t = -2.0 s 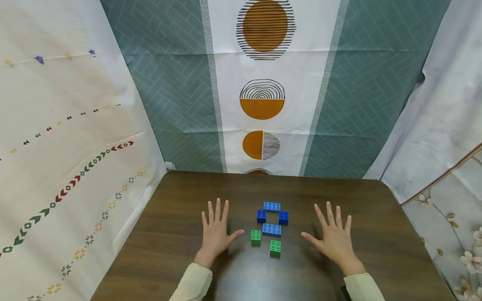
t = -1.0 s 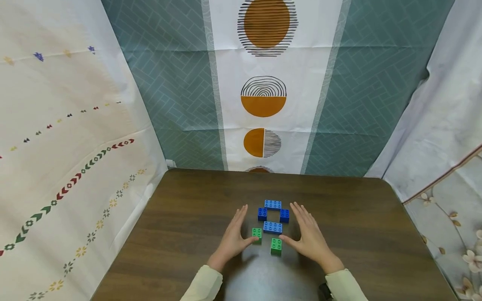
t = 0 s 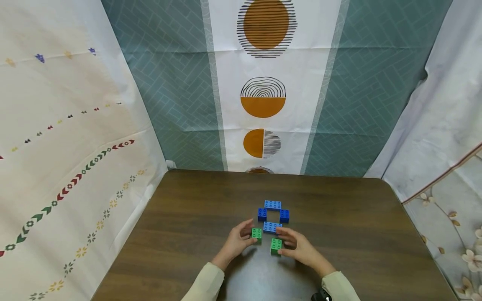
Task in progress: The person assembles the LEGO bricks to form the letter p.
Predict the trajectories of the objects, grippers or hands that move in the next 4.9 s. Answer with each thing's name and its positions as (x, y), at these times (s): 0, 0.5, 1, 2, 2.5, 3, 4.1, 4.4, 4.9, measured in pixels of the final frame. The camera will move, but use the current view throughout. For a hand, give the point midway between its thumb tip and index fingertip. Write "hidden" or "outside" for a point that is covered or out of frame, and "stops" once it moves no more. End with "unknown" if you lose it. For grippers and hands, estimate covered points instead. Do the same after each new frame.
green square brick: (257, 235) (257, 235) (257, 235) (257, 235) (256, 235) (256, 235) (259, 231) (263, 234) (267, 236)
left hand: (253, 230) (253, 234) (253, 235) (253, 235) (253, 235) (253, 235) (256, 230) (260, 233) (263, 235)

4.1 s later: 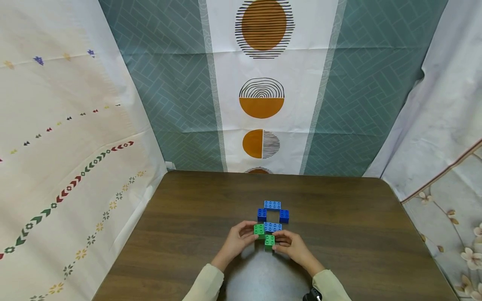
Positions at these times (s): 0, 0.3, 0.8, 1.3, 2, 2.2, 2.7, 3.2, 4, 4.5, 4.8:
green square brick: (259, 231) (263, 234) (266, 236) stops
left hand: (256, 231) (260, 234) (263, 235) (264, 236) (266, 237) stops
right hand: (271, 241) (271, 242) (270, 241) (271, 241) (271, 242) (271, 241) (272, 242) (271, 242) (271, 241) (278, 239) (281, 230)

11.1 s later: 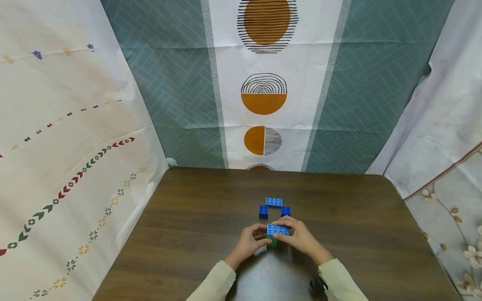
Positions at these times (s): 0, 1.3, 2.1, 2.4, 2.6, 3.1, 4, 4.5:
right hand: (271, 230) (270, 230) (271, 229) (275, 217) (277, 211) (272, 206) (262, 208) (260, 211)

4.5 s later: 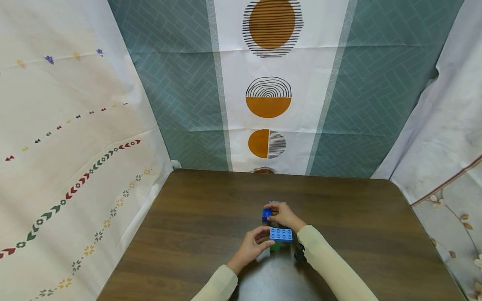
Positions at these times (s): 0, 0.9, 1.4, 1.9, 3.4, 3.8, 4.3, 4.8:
dark blue square brick: (267, 215) (268, 213) (270, 209) (273, 209) (276, 226) stops
right hand: (264, 214) (265, 212) (267, 208) (270, 207) (274, 223) (273, 227) stops

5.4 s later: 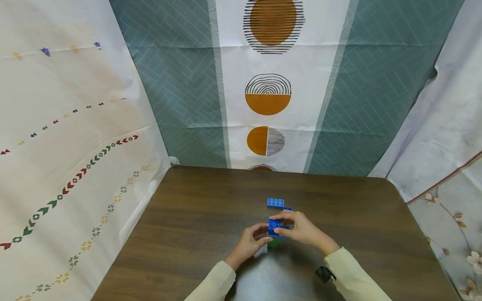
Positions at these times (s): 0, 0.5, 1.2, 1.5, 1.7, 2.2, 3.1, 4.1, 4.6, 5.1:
right hand: (270, 226) (271, 226) (272, 226) (272, 226) (273, 225) (273, 226) (274, 226) (289, 208) stops

